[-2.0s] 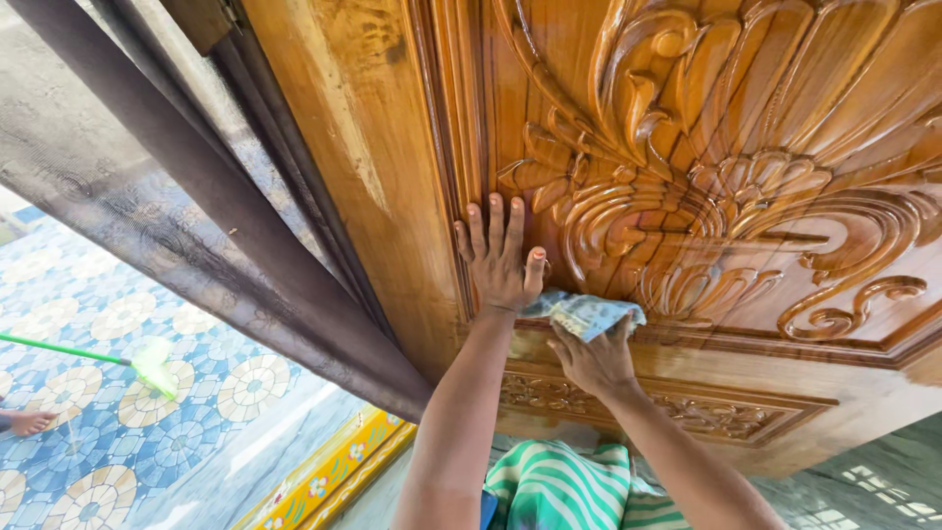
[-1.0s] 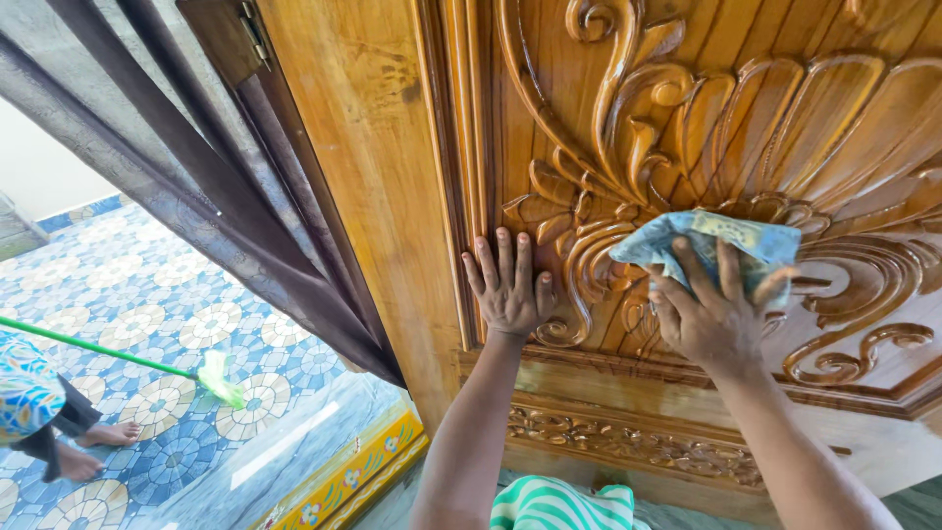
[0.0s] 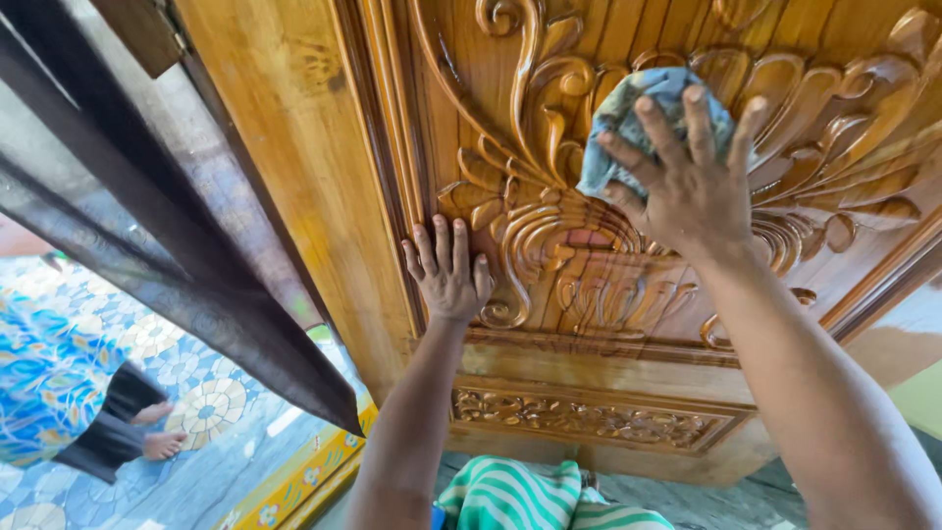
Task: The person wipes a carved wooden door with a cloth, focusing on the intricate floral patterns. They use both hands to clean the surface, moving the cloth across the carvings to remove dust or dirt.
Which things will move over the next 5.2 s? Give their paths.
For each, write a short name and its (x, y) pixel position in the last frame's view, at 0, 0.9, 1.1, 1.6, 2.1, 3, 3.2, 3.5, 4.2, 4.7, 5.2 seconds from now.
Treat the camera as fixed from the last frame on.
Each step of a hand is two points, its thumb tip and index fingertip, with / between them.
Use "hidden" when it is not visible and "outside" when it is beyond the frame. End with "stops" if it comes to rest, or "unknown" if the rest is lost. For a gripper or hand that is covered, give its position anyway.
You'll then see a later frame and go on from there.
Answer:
blue patterned cleaning cloth: (655, 132) (770, 168) (769, 172) (882, 83) (595, 122) (492, 309) (498, 329) (502, 335) (511, 270) (740, 241) (583, 150)
left hand: (479, 257)/(456, 221) (815, 203)/(830, 132) (830, 214)/(843, 138) outside (659, 150)/(645, 65) (521, 318)/(486, 280) (528, 338)/(485, 307) (511, 347)/(491, 315) (545, 273)/(537, 231) (785, 269)/(813, 226) (631, 179)/(634, 110)
right hand: (608, 196)/(609, 133) (734, 230)/(769, 154) (734, 251)/(785, 189) (748, 259)/(822, 214) (760, 243)/(816, 197) (746, 272)/(799, 231) (745, 274)/(796, 235) (744, 275)/(799, 239) (740, 277)/(792, 235) (761, 271)/(806, 233) (766, 271)/(808, 234)

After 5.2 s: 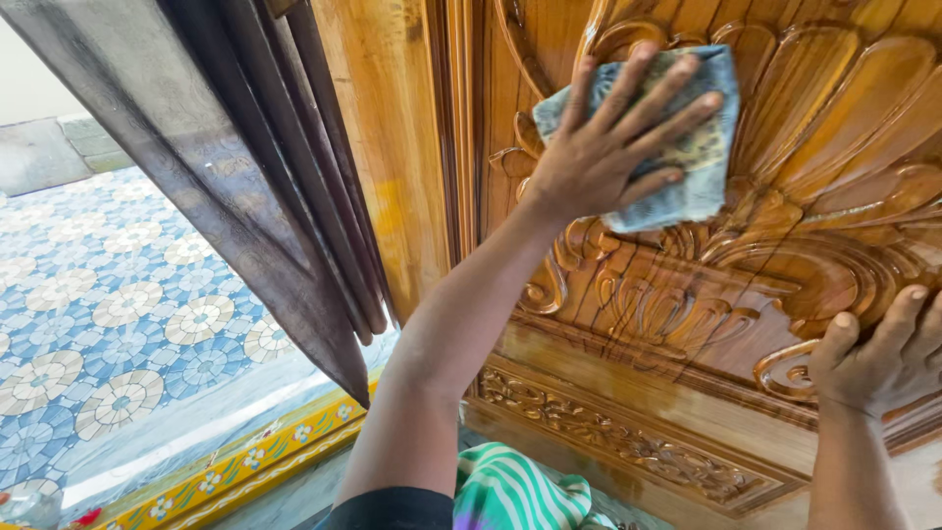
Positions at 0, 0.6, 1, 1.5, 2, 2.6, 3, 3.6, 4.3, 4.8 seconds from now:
blue patterned cleaning cloth: (648, 140) (538, 272) (541, 316) (663, 325) (722, 355) (753, 207) (632, 98) (571, 244) (593, 287) (745, 306)
left hand: (692, 176)/(714, 105) (562, 292)/(548, 243) (561, 331)/(547, 292) (675, 363)/(707, 330) (717, 384)/(767, 369) (770, 247)/(809, 191) (662, 112)/(642, 31) (598, 270)/(582, 218) (605, 299)/(608, 264) (746, 343)/(780, 302)

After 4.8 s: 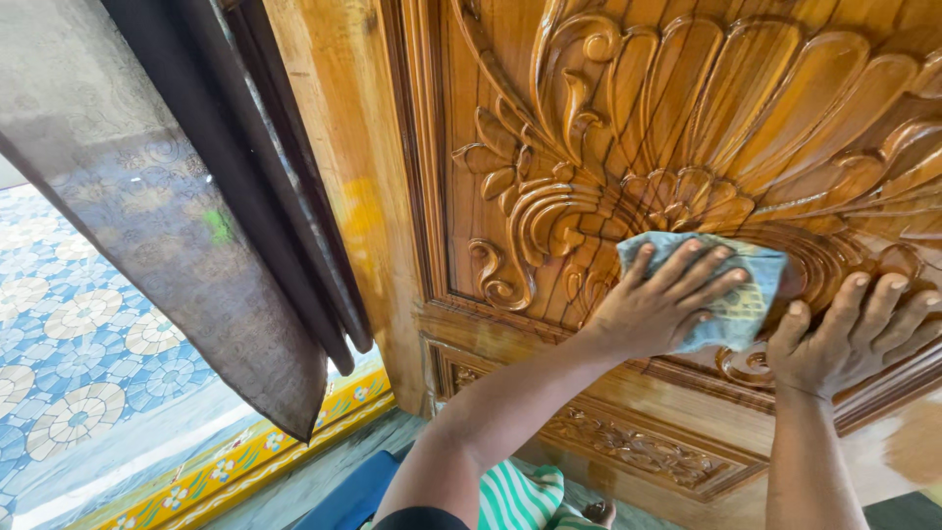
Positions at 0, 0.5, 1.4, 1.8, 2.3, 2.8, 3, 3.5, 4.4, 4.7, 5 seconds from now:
blue patterned cleaning cloth: (706, 287) (749, 258) (522, 274) (525, 306) (729, 210) (839, 258) (794, 254) (750, 284) (607, 372) (565, 439) (544, 441)
left hand: (708, 323)/(738, 281) (760, 302)/(794, 255) (542, 281)/(507, 238) (551, 314)/(516, 275) (747, 264)/(745, 189) (820, 331)/(877, 272) (740, 292)/(776, 227) (673, 307)/(725, 264) (563, 334)/(589, 310) (532, 410)/(553, 398) (515, 424)/(516, 378)
right hand: (804, 311)/(860, 274) (817, 310)/(862, 279) (823, 312)/(846, 286) (820, 311)/(866, 283) (820, 311)/(866, 276) (832, 318)/(908, 285) (831, 313)/(880, 283) (829, 317)/(885, 297) (639, 362)/(639, 342) (613, 415)/(623, 390) (579, 437)/(579, 427)

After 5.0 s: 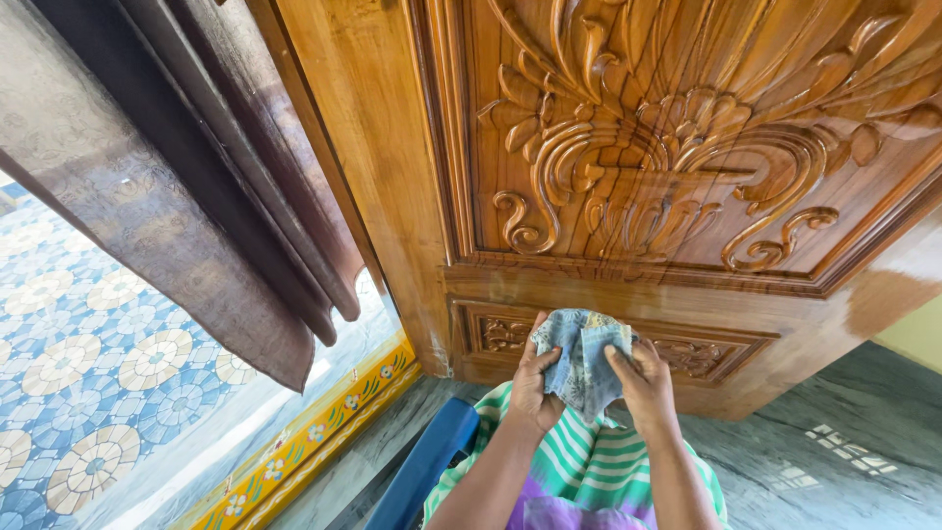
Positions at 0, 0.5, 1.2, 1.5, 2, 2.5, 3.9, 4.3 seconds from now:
blue patterned cleaning cloth: (584, 359) (585, 353) (736, 327) (838, 205) (622, 88) outside outside (734, 38)
left hand: (559, 350)/(548, 311) (561, 362)/(553, 321) (565, 293)/(574, 269) (529, 159)/(531, 114) (534, 172)/(535, 134) stops
right hand: (613, 349)/(611, 341) (624, 343)/(620, 342) (767, 329)/(758, 308) (760, 217)/(781, 185) (560, 128)/(578, 66) (839, 0)/outside (505, 59)/outside (660, 80)/outside

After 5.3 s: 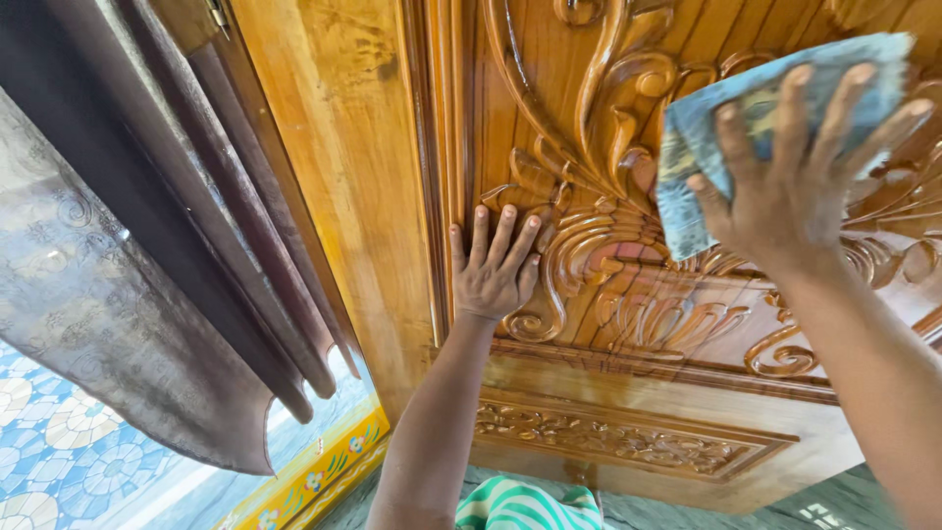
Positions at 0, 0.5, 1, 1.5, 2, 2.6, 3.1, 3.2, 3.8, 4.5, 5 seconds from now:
blue patterned cleaning cloth: (773, 140) (604, 114) (579, 261) (720, 282) (648, 153) (897, 113) (863, 252) (853, 262) (614, 296) (829, 304) (761, 368)
left hand: (532, 253)/(535, 216) (538, 258)/(531, 222) (514, 271)/(509, 219) (525, 263)/(514, 223) (526, 266)/(512, 227) (521, 262)/(502, 224) stops
right hand: (704, 188)/(739, 122) (518, 159)/(519, 74) (530, 284)/(524, 247) (662, 286)/(711, 243) (557, 192)/(556, 123) (846, 127)/(933, 31) (835, 275)/(867, 213) (806, 280)/(822, 222) (551, 309)/(558, 266) (753, 316)/(787, 279) (708, 365)/(756, 348)

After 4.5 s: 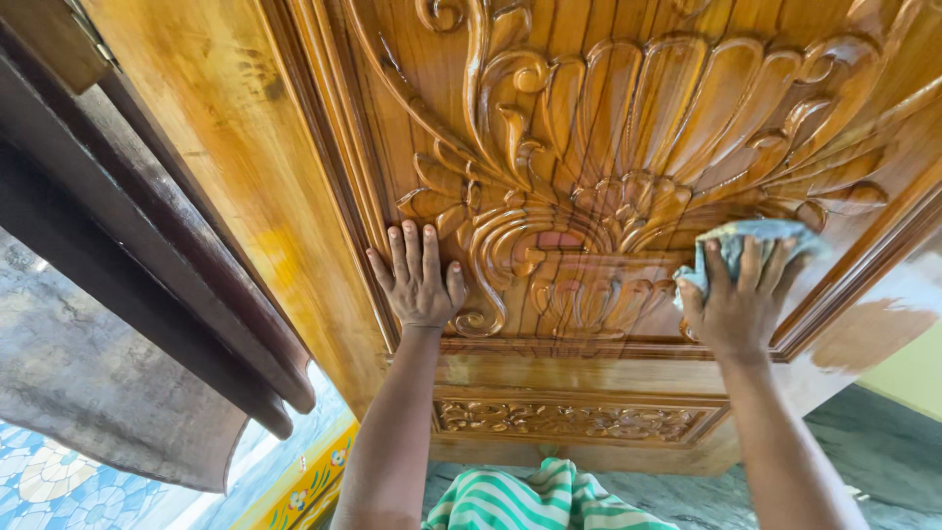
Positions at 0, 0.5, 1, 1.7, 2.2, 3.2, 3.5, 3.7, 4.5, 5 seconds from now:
blue patterned cleaning cloth: (743, 262) (696, 330) (596, 314) (723, 347) (632, 349) (534, 356) (647, 352) (672, 353) (596, 202) (518, 209)
left hand: (451, 259)/(427, 224) (448, 261)/(424, 225) (451, 263)/(430, 229) (451, 261)/(425, 227) (452, 260)/(427, 226) (452, 264)/(432, 228) (449, 263)/(428, 228) (450, 261)/(428, 226) (454, 268)/(433, 232) (446, 280)/(413, 252)
right hand: (679, 282)/(705, 244) (646, 334)/(691, 312) (542, 327)/(559, 295) (673, 335)/(727, 330) (580, 351)/(633, 333) (512, 371)/(521, 355) (622, 361)/(646, 350) (647, 358)/(673, 353) (536, 238)/(524, 191) (465, 218)/(471, 177)

